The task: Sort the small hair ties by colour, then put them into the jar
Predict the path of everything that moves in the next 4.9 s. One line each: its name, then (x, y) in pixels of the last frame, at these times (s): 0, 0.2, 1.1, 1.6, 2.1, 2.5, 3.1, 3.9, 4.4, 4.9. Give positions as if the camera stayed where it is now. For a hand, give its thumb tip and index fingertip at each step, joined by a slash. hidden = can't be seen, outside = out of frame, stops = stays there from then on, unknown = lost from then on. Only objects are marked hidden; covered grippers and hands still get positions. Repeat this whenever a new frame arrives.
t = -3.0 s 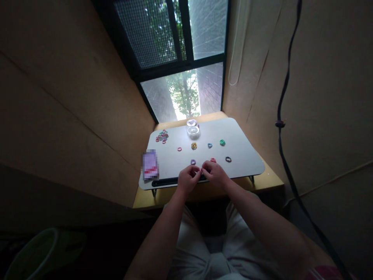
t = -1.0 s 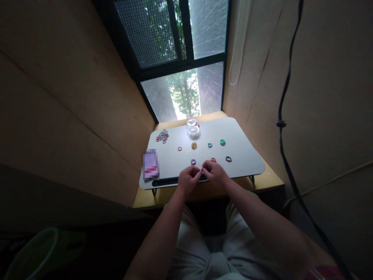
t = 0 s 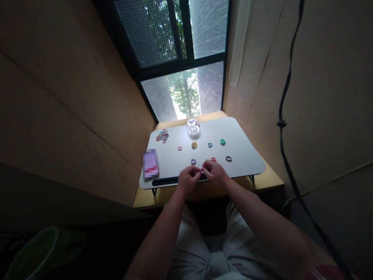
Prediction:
pink hair tie: (202, 170) (202, 170) (201, 170) (201, 171) (201, 172) (201, 172) (202, 172) (200, 171) (178, 148) (178, 150)
left hand: (201, 172)/(201, 173) (201, 172)/(200, 173) (200, 170)/(201, 172) (200, 173)/(200, 174) (199, 174)/(199, 175) (199, 174)/(198, 175) (202, 173)/(199, 174) (198, 169)/(196, 173) (177, 148)/(176, 152) (162, 146)/(162, 145)

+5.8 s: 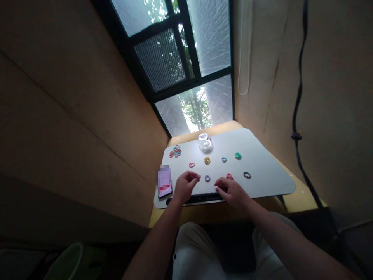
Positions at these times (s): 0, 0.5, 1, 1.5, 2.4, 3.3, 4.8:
pink hair tie: (199, 177) (215, 188) stops
left hand: (198, 177)/(197, 176) (215, 188)/(213, 188) (214, 189)/(214, 190) stops

